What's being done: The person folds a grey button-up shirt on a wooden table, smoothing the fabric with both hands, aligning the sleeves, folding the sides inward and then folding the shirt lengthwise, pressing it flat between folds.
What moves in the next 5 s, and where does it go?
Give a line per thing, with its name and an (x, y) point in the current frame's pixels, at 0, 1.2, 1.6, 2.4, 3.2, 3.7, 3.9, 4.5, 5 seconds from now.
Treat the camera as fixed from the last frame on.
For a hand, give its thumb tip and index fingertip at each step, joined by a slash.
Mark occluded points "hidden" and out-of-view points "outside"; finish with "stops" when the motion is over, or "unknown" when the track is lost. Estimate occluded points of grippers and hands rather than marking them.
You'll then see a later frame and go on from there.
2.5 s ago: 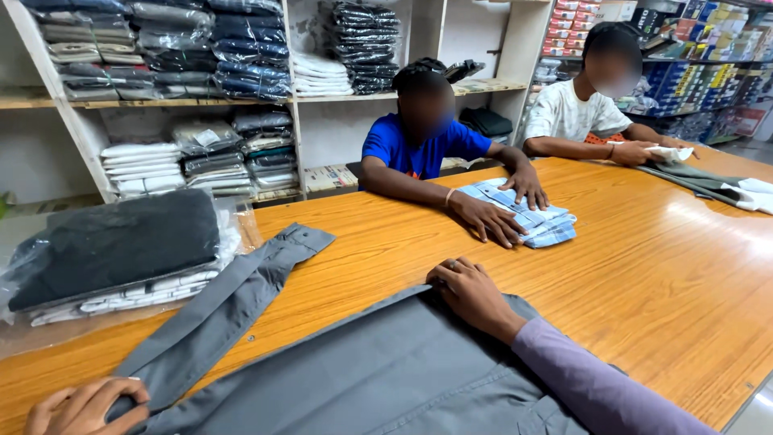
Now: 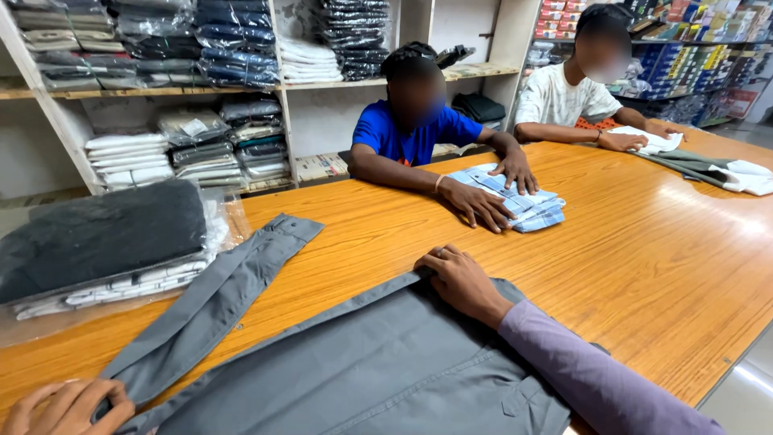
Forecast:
grey button-up shirt: (344, 366) (345, 369) (356, 372) (347, 370) (343, 374) (345, 368) (346, 356) (338, 352) (299, 373)
right hand: (434, 282)/(418, 267) (421, 279)/(417, 267) (422, 283)/(416, 268) (415, 285)/(412, 268) (432, 279)/(422, 270) (429, 276)/(424, 270) (427, 276)/(422, 267) (415, 285)/(405, 235) (406, 274)/(405, 224)

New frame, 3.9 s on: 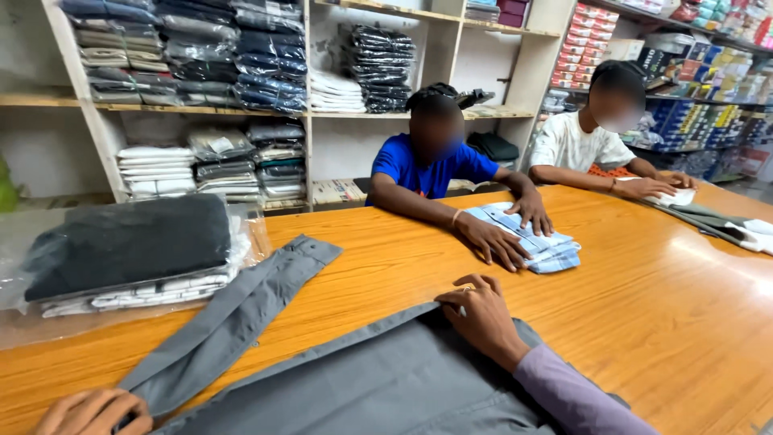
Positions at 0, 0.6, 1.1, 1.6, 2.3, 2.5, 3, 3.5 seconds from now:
grey button-up shirt: (356, 384) (350, 379) (314, 396) (339, 383) (327, 390) (328, 388) (335, 387) (325, 402)
left hand: (131, 425)/(138, 420) (157, 432)/(154, 416) outside/(149, 422) outside/(156, 418) outside/(144, 424) outside/(151, 424) outside/(149, 424) outside/(130, 410)
right hand: (444, 309)/(439, 299) (431, 316)/(425, 266) (425, 305)/(429, 256) (434, 308)/(424, 268) (429, 320)/(415, 285) (429, 319)/(414, 283) (429, 324)/(415, 272) (441, 305)/(429, 285)

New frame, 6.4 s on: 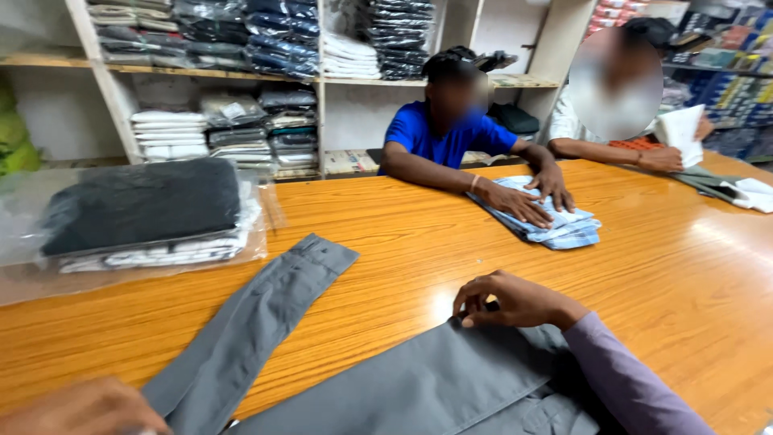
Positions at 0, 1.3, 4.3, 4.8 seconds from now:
grey button-up shirt: (380, 393) outside (333, 428) (334, 429)
right hand: (464, 326)/(457, 316) (344, 312)/(318, 291) (563, 323)/(530, 303) (484, 345)/(459, 299)

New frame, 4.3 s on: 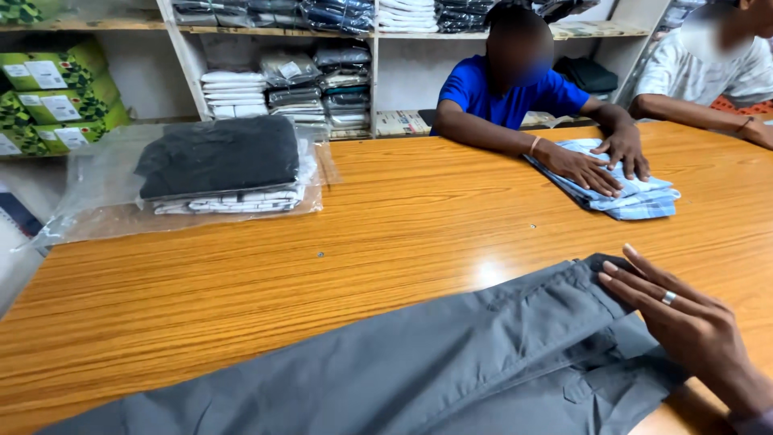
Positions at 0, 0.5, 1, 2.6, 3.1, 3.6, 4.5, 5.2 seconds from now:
grey button-up shirt: (386, 375) (362, 318) stops
right hand: (639, 301)/(602, 277) (546, 314)/(522, 266) (495, 389)/(468, 307) (507, 366)/(486, 285) (501, 337)/(466, 290) (417, 421)/(395, 337) (537, 364)/(523, 291) (486, 401)/(454, 354)

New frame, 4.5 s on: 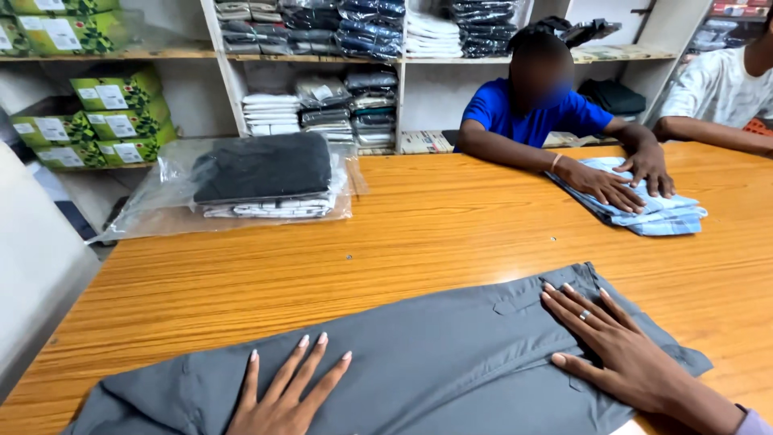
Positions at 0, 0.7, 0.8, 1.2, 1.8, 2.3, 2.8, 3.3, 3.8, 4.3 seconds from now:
left hand: (335, 411)/(345, 352) (336, 388)/(339, 356) (337, 389)/(340, 357) (328, 378)/(336, 332) (397, 330)/(402, 281) (390, 348)/(396, 307) stops
right hand: (554, 360)/(542, 292) (505, 394)/(475, 347) (512, 399)/(490, 342) (537, 370)/(520, 310) (426, 329)/(414, 281) (433, 342)/(417, 292) (436, 339)/(419, 292) stops

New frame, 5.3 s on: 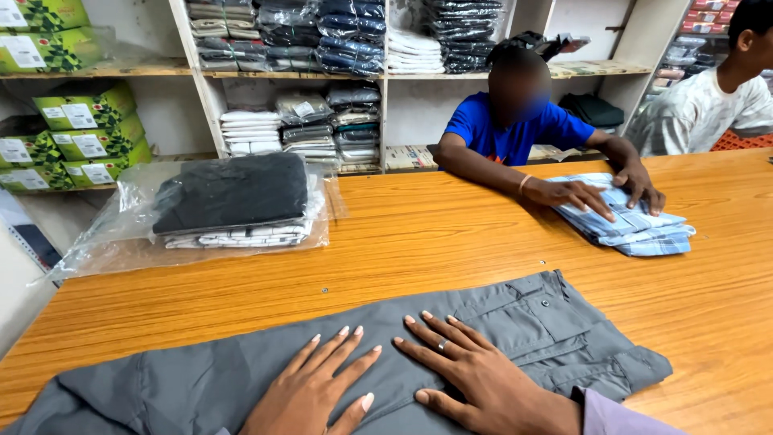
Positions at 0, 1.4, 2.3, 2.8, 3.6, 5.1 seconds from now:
left hand: (367, 398)/(374, 347) (366, 400)/(372, 349) (369, 406)/(364, 341) (354, 414)/(320, 344) outside/(371, 368) outside/(371, 367)
right hand: (422, 395)/(401, 337) (421, 395)/(401, 337) (451, 360)/(437, 308) (451, 357)/(437, 305) (452, 361)/(437, 310) (465, 355)/(451, 303)

